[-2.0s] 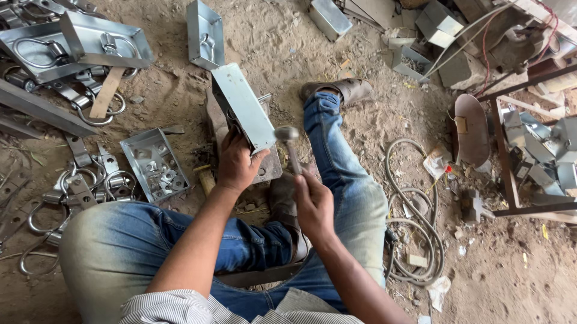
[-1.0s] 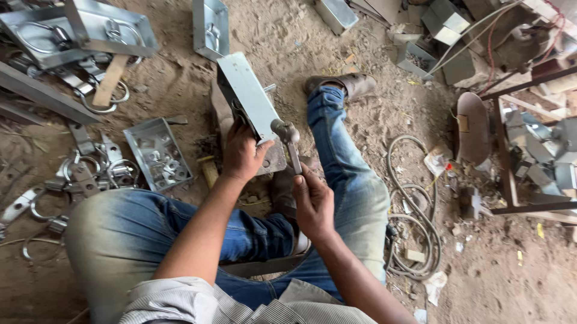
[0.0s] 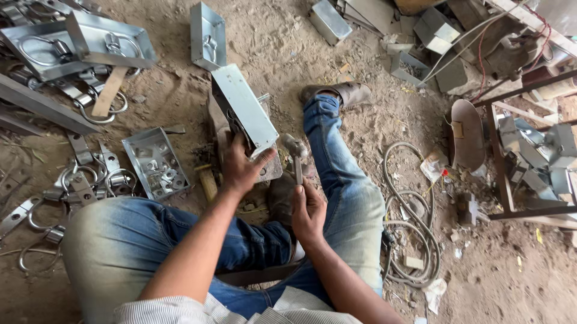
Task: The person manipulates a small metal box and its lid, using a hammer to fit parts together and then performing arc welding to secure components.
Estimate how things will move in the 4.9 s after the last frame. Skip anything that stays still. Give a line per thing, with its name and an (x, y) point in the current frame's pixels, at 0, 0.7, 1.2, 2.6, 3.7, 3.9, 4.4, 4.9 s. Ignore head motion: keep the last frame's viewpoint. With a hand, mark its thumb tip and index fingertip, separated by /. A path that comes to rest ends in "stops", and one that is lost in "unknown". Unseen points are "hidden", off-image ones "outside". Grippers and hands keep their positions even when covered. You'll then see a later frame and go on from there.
galvanized metal box with ring handle: (243, 109) (217, 153) (216, 154) (215, 152) (216, 147) (215, 147) (210, 130) (210, 128)
ball-peen hammer with metal handle: (297, 166) (300, 163) (292, 154) (285, 143) (290, 161) (291, 160) (293, 152) (292, 141)
left hand: (271, 152)/(257, 138) (175, 130)/(188, 139) (173, 121)/(188, 137) (179, 121)/(190, 143) (178, 133)/(170, 120) (167, 128)/(183, 139) (168, 122)/(177, 122) (171, 121)/(170, 117)
right hand: (298, 187)/(296, 174) (301, 186)/(292, 184) (297, 181)/(285, 177) (292, 166)/(282, 169) (292, 180)/(286, 177) (293, 180)/(287, 173) (294, 174)/(288, 166) (295, 167)/(286, 162)

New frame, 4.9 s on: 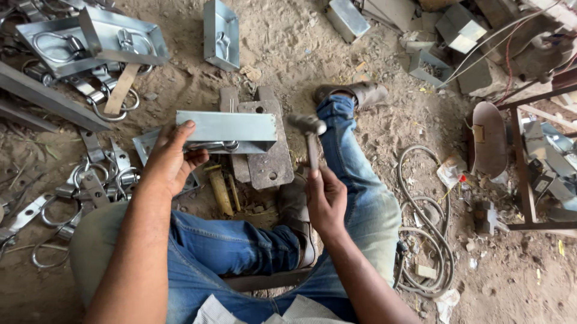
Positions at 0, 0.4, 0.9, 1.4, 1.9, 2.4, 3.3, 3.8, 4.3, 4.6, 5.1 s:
galvanized metal box with ring handle: (227, 131) (227, 133) (227, 134) (229, 135) (273, 144) (306, 147) (306, 145) (307, 147) (307, 151) (305, 149) (278, 163)
ball-peen hammer with metal handle: (311, 148) (308, 163) (305, 151) (305, 139) (308, 150) (289, 161) (285, 168) (284, 157) (285, 150) (346, 148) (351, 162)
left hand: (190, 125)/(188, 120) (191, 125)/(191, 124) (191, 126)/(190, 123) (195, 126)/(194, 126) (260, 162)/(237, 120) (281, 168)/(261, 138) (276, 158)/(263, 133) (276, 160)/(264, 133) (276, 161)/(262, 136) (274, 159)/(263, 135) (244, 148)/(235, 145)
right hand: (314, 174)/(304, 169) (311, 186)/(302, 176) (309, 175)/(300, 171) (310, 163)/(300, 158) (311, 175)/(302, 168) (297, 184)/(289, 178) (296, 194)/(290, 184) (294, 180)/(292, 190) (294, 173)/(286, 175) (340, 172)/(330, 176) (334, 181)/(336, 174)

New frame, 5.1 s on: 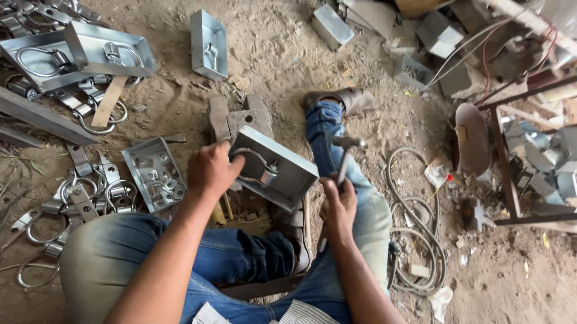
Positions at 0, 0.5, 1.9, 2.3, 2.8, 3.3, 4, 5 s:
galvanized metal box with ring handle: (273, 168) (267, 169) (261, 155) (259, 155) (251, 142) (267, 156) (261, 153) (270, 160)
ball-peen hammer with metal handle: (344, 165) (314, 166) (311, 171) (305, 173) (318, 168) (298, 173) (298, 189) (304, 172)
left hand: (239, 155)/(230, 152) (232, 161)/(223, 155) (302, 182)/(288, 181) (293, 175)/(282, 181) (224, 157)/(231, 157) (261, 182)/(261, 183) (250, 177)/(246, 183) (260, 199)/(257, 183)
right hand: (329, 184)/(331, 177) (292, 194)/(302, 183) (279, 200)/(293, 184) (279, 204)/(290, 185) (297, 198)/(305, 183) (285, 200)/(290, 187) (300, 212)/(289, 211) (261, 208)/(293, 190)

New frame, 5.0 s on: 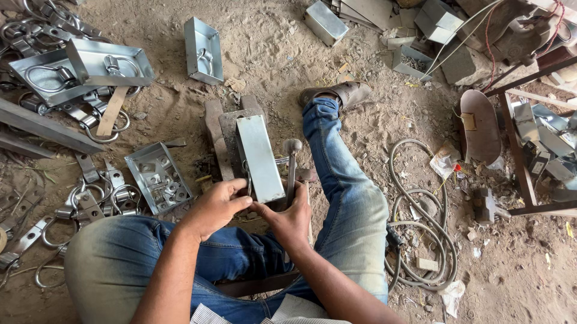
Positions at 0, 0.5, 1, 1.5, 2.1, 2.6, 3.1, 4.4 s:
galvanized metal box with ring handle: (260, 158) (265, 161) (267, 160) (272, 164) (260, 188) (260, 215) (281, 245) (239, 152)
ball-peen hammer with metal handle: (292, 168) (294, 168) (297, 167) (305, 167) (309, 164) (287, 171) (257, 185) (283, 143)
left hand: (251, 196)/(249, 181) (223, 151)/(209, 122) (236, 144)/(240, 120) (251, 147)/(257, 120) (247, 174)/(226, 138) (202, 200)/(220, 206) (252, 300)/(239, 264) (209, 143)/(210, 144)
right hand: (251, 205)/(284, 187) (263, 203)/(288, 185) (267, 204)/(292, 184) (278, 206)/(299, 185) (306, 192)/(303, 179) (303, 190)/(276, 188) (300, 179)/(271, 193) (289, 169)/(278, 178)

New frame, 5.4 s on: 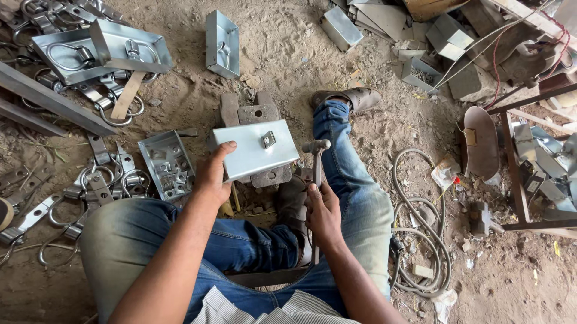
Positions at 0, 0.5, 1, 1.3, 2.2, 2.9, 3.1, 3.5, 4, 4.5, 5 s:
galvanized metal box with ring handle: (255, 149) (262, 131) (272, 138) (284, 137) (281, 132) (255, 138) (259, 138) (255, 137) (260, 140) (257, 139) (252, 138)
ball-peen hammer with metal handle: (317, 167) (329, 165) (309, 147) (298, 138) (333, 134) (324, 172) (323, 162) (293, 134) (297, 135) (430, 216) outside
left hand: (231, 148)/(232, 147) (263, 172)/(258, 150) (265, 183)/(264, 170) (276, 188)/(275, 172) (283, 184)/(276, 167) (222, 127)/(231, 127) (226, 126)/(230, 125) (222, 126)/(230, 127) (227, 129)/(234, 130) (224, 131)/(232, 129) (220, 126)/(229, 127)
right hand: (312, 185)/(308, 191) (324, 185)/(315, 187) (315, 173)/(303, 173) (311, 164)/(304, 165) (345, 167)/(330, 166) (322, 191)/(313, 190) (326, 185)/(312, 181) (299, 156)/(292, 160) (304, 154)/(294, 157) (423, 235)/(420, 243) outside

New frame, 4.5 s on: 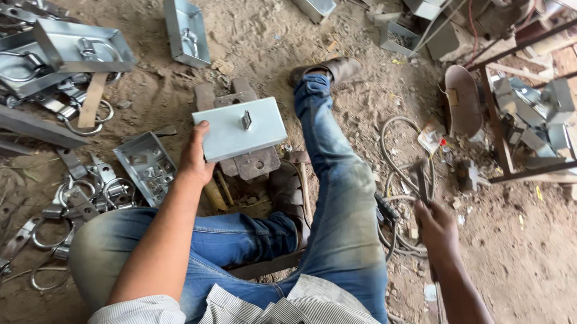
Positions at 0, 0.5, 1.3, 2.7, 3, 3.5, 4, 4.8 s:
galvanized metal box with ring handle: (240, 130) (234, 129) (232, 130) (126, 162) (160, 147) (228, 141) (251, 123) (229, 130)
ball-peen hammer with metal handle: (423, 187) (414, 303) (401, 289) (401, 289) (401, 289) (401, 289) hidden hidden
yellow and black welding electrode holder: (386, 210) (386, 210) (375, 181) (387, 168) outside (403, 214) (338, 196) (296, 223)
left hand: (203, 126)/(212, 122) (198, 122)/(207, 121) (174, 126)/(195, 121) (157, 107)/(183, 102) (236, 101)/(255, 100) (262, 113)/(278, 113) (214, 114)/(230, 122) (177, 115)/(199, 140)
right hand: (417, 206)/(414, 213) (409, 311)/(416, 311) (360, 194)/(371, 184) (352, 181)/(357, 153) (365, 189)/(383, 162) (322, 236)/(329, 197) (316, 190)/(341, 167) (293, 194)/(307, 173)

